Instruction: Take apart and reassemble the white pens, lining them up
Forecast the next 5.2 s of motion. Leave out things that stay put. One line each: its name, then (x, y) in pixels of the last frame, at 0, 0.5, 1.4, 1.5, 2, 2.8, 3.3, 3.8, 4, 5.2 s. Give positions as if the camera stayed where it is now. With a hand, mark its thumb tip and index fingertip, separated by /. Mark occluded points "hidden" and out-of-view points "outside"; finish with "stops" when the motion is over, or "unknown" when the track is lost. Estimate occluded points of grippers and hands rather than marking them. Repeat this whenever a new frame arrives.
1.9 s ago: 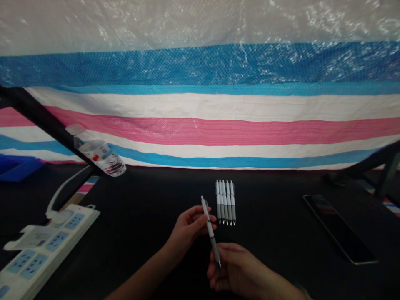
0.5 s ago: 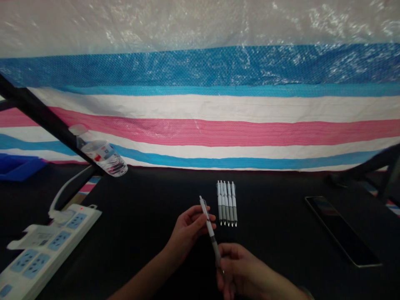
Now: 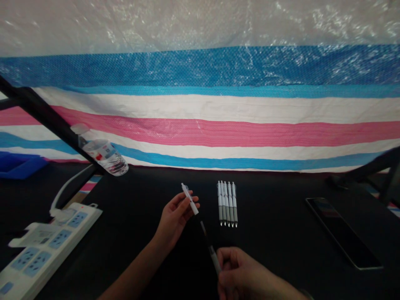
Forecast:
white pen with gray grip: (203, 227) (212, 232) (211, 229) (212, 230) (212, 230) (214, 230) (214, 230) (213, 230) (210, 231) (206, 225)
left hand: (193, 199)/(191, 193) (209, 216)/(208, 211) (208, 215)/(208, 211) (208, 215)/(209, 211) (209, 216)/(210, 213) (208, 216)/(208, 212) (209, 217)/(210, 213) (209, 216)/(210, 212) (210, 216)/(206, 200) (206, 207)/(199, 194)
right hand: (216, 282)/(218, 272) (217, 264)/(219, 263) (220, 241)/(210, 257) (220, 245)/(212, 252) (221, 247)/(217, 258) (223, 234)/(221, 266) (223, 242)/(221, 261) (221, 241)/(211, 263) (218, 249)/(204, 254) (222, 244)/(212, 246)

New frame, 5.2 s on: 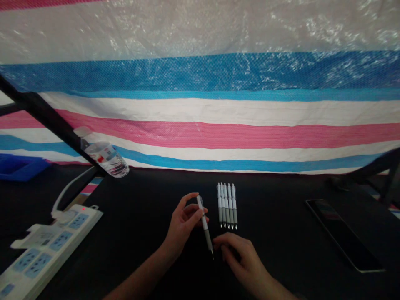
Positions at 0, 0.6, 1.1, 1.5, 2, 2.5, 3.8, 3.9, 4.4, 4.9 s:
white pen with gray grip: (206, 227) (210, 204) stops
white pen with gray grip: (220, 205) (220, 205) (223, 210) (231, 222) (215, 228) (212, 235) (210, 232) (211, 233) stops
left hand: (205, 209)/(198, 196) (211, 195)/(211, 182) (206, 222)/(207, 203) (201, 214)/(200, 205) (206, 218)/(203, 211) (207, 218)/(209, 216) (205, 212)/(207, 209) (205, 212)/(207, 209) (205, 212)/(206, 209) (201, 208)/(201, 205)
right hand: (222, 246)/(212, 248) (220, 233)/(212, 225) (221, 237)/(218, 239) (242, 236)/(244, 238) (232, 237)/(236, 247) (221, 254)/(211, 276) (219, 253)/(215, 257) (219, 250)/(214, 259) (220, 249)/(214, 259) (219, 269)/(221, 264)

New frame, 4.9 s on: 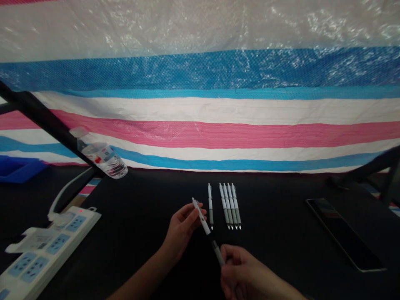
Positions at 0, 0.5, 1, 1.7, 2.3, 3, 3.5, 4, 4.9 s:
left hand: (200, 209)/(201, 205) (189, 200)/(189, 196) (200, 211)/(200, 207) (209, 221)/(208, 219) (206, 217)/(203, 214) (205, 218)/(205, 214) (204, 217)/(204, 214) (205, 219)/(206, 215) (207, 217)/(199, 202)
right hand: (219, 271)/(222, 265) (218, 282)/(222, 270) (219, 278)/(222, 267) (221, 252)/(219, 269) (221, 243)/(214, 263) (223, 243)/(220, 265) (224, 240)/(217, 265) (225, 242)/(228, 267) (221, 245)/(212, 251)

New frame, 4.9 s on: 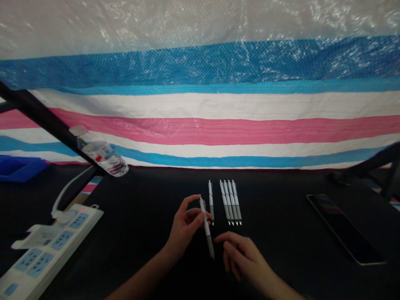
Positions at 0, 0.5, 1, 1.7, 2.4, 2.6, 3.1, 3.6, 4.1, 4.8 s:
white pen with gray grip: (208, 229) (207, 229) (207, 229) (209, 203) stops
white pen with gray grip: (225, 203) (225, 203) (225, 203) (225, 203) (225, 203) (225, 207) (235, 220) (218, 229) (212, 233) (213, 233)
left hand: (207, 213)/(199, 199) (206, 212)/(198, 198) (205, 211)/(198, 199) (209, 192)/(207, 179) (205, 221)/(209, 210) (204, 218)/(207, 210) (199, 217)/(200, 209) (208, 220)/(207, 217) stops
right hand: (221, 240)/(213, 246) (220, 241)/(214, 248) (219, 242)/(215, 250) (219, 242)/(214, 246) (225, 231)/(219, 225) (223, 235)/(220, 235) (244, 235)/(242, 235) (237, 229)/(242, 239) (224, 248)/(216, 271) (223, 245)/(219, 268)

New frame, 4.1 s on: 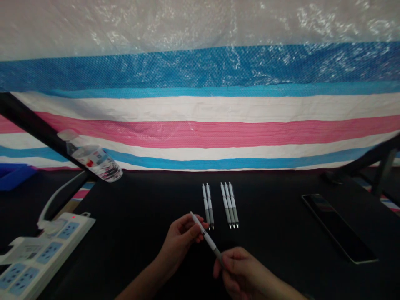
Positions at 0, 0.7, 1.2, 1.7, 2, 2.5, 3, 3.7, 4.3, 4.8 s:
white pen with gray grip: (209, 238) (209, 239) (210, 238) (210, 237) (208, 237) (206, 237) (207, 238) (206, 236) (201, 234) (206, 238)
left hand: (203, 225)/(203, 221) (205, 224)/(203, 223) (205, 224)/(203, 224) (204, 223)/(205, 216) (203, 220)/(203, 214) (201, 217)/(202, 212) (201, 218)/(202, 212) (200, 218)/(200, 211) (185, 203)/(184, 198) (196, 215)/(196, 210)
right hand: (221, 253)/(214, 278) (220, 251)/(217, 274) (221, 247)/(219, 268) (219, 252)/(209, 269) (216, 254)/(210, 267) (215, 258)/(211, 263) (215, 260)/(212, 262) (214, 262)/(215, 271) (216, 292)/(219, 276) (215, 288)/(219, 274)

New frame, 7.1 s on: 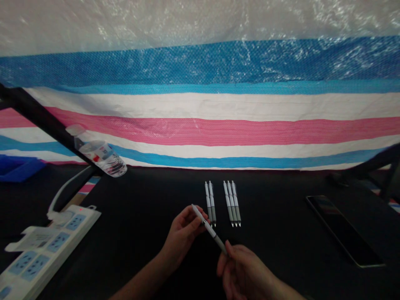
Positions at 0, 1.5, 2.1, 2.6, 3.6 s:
white pen with gray grip: (211, 230) (207, 235) (206, 233) (206, 232) (205, 204)
left hand: (202, 218)/(201, 212) (203, 216)/(200, 202) (203, 214)/(197, 202) (203, 213)/(196, 201) (208, 192)/(203, 179)
right hand: (223, 235)/(217, 272) (219, 248)/(212, 253) (219, 244)/(213, 254) stops

